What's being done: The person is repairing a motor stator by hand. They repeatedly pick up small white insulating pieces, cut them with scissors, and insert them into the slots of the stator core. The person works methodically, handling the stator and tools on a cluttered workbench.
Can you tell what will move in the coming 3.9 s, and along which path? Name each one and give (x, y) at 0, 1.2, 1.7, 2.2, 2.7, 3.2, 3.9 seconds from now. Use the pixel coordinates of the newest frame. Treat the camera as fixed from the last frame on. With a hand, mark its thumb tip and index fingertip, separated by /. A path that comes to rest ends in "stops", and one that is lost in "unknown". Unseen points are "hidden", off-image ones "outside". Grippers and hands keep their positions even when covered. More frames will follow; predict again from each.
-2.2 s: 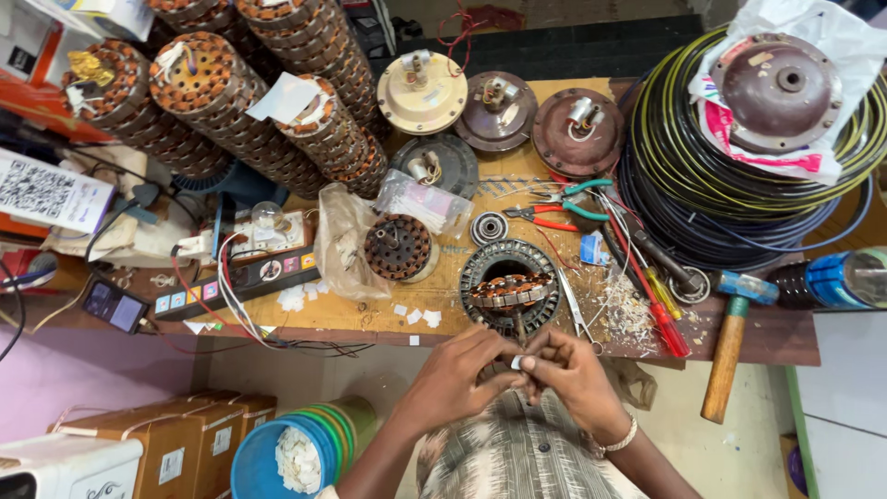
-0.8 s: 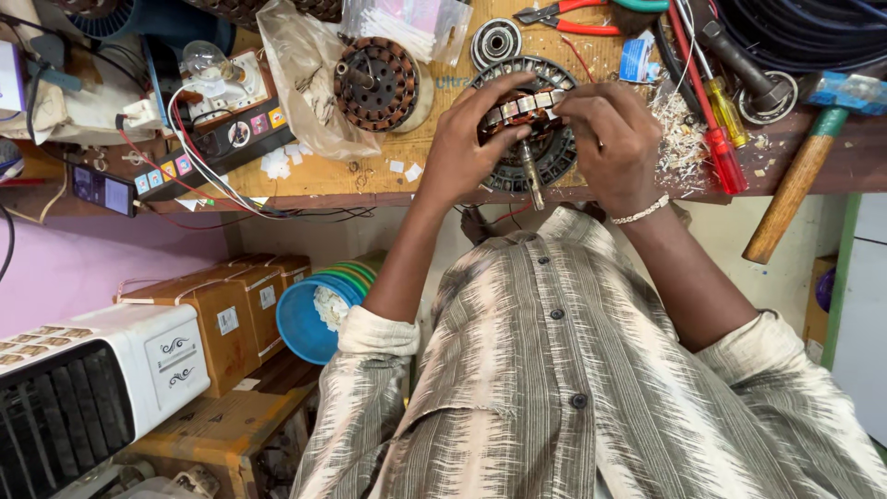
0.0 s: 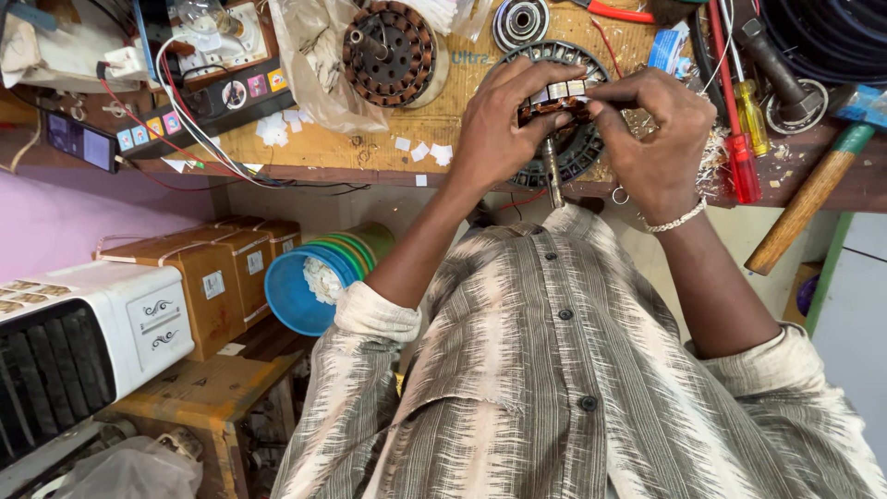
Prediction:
copper-wound stator with shaft: (557, 97) (564, 99) (567, 99) (564, 100) (571, 102) (580, 98) (561, 137)
small white insulating piece: (582, 100) (590, 101) (587, 102) (581, 107) (575, 111) (586, 106) (581, 144)
left hand: (565, 122)/(579, 67) (576, 125)/(589, 68) (576, 125)/(591, 68) (570, 111)/(581, 69) (570, 121)/(578, 82) (578, 117)/(584, 75) (578, 166)/(564, 102)
right hand: (602, 106)/(599, 101) (605, 104)/(606, 100) (602, 108)/(607, 104) (591, 111)/(597, 106) (602, 120)/(589, 114) (607, 116)/(593, 109) (575, 155)/(581, 108)

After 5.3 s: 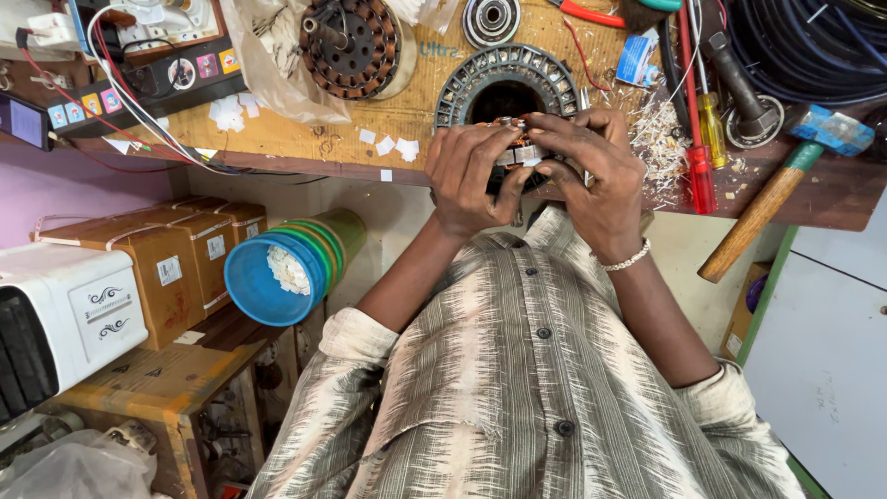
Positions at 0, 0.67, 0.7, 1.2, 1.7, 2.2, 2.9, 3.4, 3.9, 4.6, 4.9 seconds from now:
copper-wound stator with shaft: (521, 151) (518, 157) (518, 157) (529, 121) (500, 121) stops
steel scissors: (585, 105) (585, 105) (585, 105) (585, 105) (585, 105) (560, 187) (544, 264) (506, 260) (508, 241) (573, 232) (617, 140)
small white insulating piece: (385, 175) (385, 175) (385, 175) (385, 175) (385, 175) (413, 173) (469, 171) (495, 171) (493, 167) (493, 171) (487, 193)
left hand: (530, 161)/(512, 127) (538, 178)/(519, 147) (538, 178)/(520, 146) (509, 147)/(528, 103) (390, 194)/(374, 158) (376, 168)/(384, 158) (461, 167)/(464, 145) (491, 163)/(495, 150) (486, 158)/(491, 150) (485, 163)/(493, 153) (480, 196)/(483, 174)
right hand: (534, 167)/(537, 135) (537, 178)/(542, 149) (537, 178)/(541, 149) (559, 121)/(558, 83) (610, 195)/(611, 187) (588, 208)/(609, 173) (546, 295)/(541, 246) (509, 310)/(496, 258) (509, 306)/(498, 257) (551, 258)/(548, 243) (600, 175)/(623, 161)

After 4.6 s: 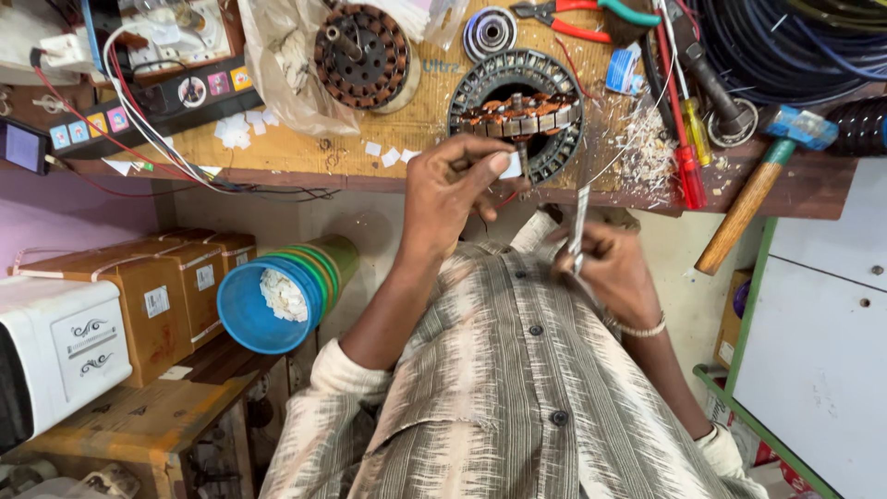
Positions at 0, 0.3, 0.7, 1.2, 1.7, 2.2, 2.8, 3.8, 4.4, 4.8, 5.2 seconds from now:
steel scissors: (579, 229) (607, 149) (592, 141) stops
small white insulating piece: (510, 165) (502, 189) (544, 211) (538, 221) (523, 201) (554, 162) hidden hidden hidden (564, 163) hidden
left hand: (500, 160)/(506, 152) (493, 194)/(494, 175) (531, 213)/(534, 203) (530, 217)/(533, 213) (515, 201)/(511, 191) (542, 172)/(546, 159) (553, 160)/(553, 132) (544, 160)/(538, 147) (536, 152)/(531, 139) (536, 189)/(540, 146) (538, 189)/(543, 121)
right hand: (558, 256)/(553, 243) (594, 181)/(614, 167) (583, 211)/(580, 185) (550, 224)/(555, 218) (530, 202)/(537, 188) (566, 157)/(571, 159) (576, 145)/(579, 144) (571, 145)/(568, 141) (557, 146)/(562, 145) (580, 149)/(564, 145) (576, 146)/(563, 137)

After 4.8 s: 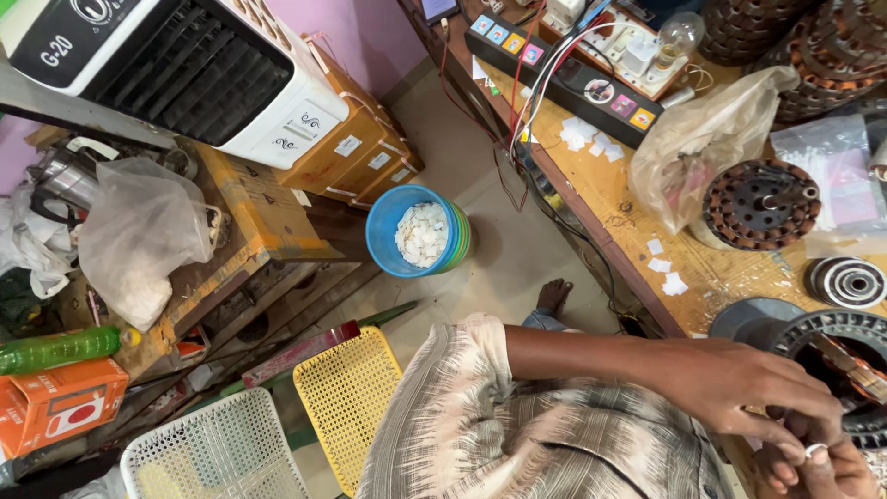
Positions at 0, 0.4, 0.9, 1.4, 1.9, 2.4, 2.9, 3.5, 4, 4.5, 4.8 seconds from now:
copper-wound stator with shaft: (848, 367) (848, 367) (848, 367) (840, 398) (843, 392) (837, 388) (853, 410) (828, 399) (788, 385) (814, 392) (839, 404)
small white insulating piece: (815, 450) hidden hidden hidden hidden hidden (824, 442) (801, 430) (768, 416) (856, 422) (874, 436)
left hand: (789, 452)/(836, 432) (772, 443)/(853, 415) (746, 422)/(778, 366) (827, 311)/(834, 311) (808, 408)/(831, 356) (811, 404)/(872, 381) (830, 421)/outside (846, 421)/(875, 386) (792, 408)/(818, 385) (807, 410)/(839, 384) (825, 417)/(852, 390)
right hand: (815, 442)/(798, 421) (814, 436)/(804, 415) outside (877, 473)/(878, 464) (883, 490)/outside (870, 430)/(876, 436) (833, 434)/(840, 450) (811, 428)/(824, 435) (779, 416)/(786, 425) (861, 424)/(882, 441) outside

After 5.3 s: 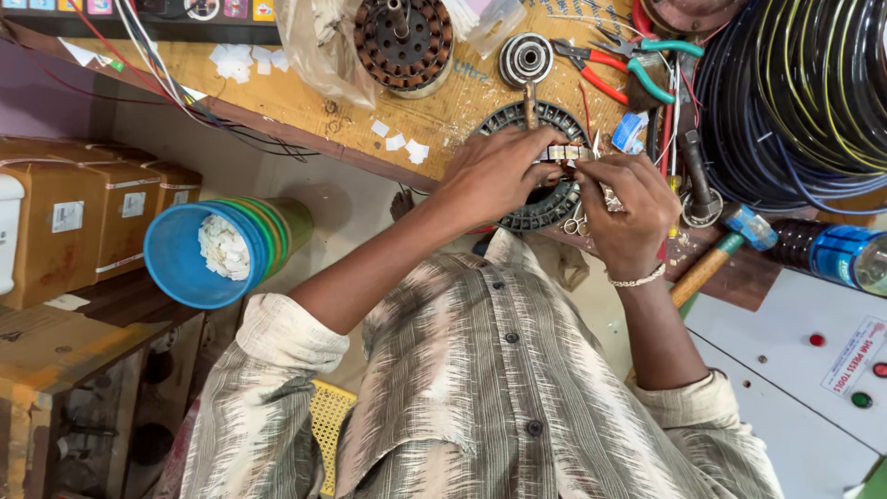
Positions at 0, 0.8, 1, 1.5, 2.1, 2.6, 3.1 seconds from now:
copper-wound stator with shaft: (557, 155) (571, 159) (573, 158) (551, 159) (540, 157) (541, 193) (542, 196)
small white insulating piece: (571, 164) (568, 165) (566, 166) (563, 167) (551, 161) (555, 209) hidden
left hand: (555, 171)/(557, 138) (573, 177)/(566, 145) (570, 179)/(563, 147) (556, 178)/(551, 133) (548, 165)/(540, 132) (553, 209)/(547, 178) (554, 209)/(544, 187)
right hand: (583, 170)/(585, 164) (578, 178)/(574, 171) (577, 176)/(574, 173) (565, 175)/(578, 134) (553, 166)/(564, 136) (554, 209)/(569, 179) (561, 213)/(571, 191)

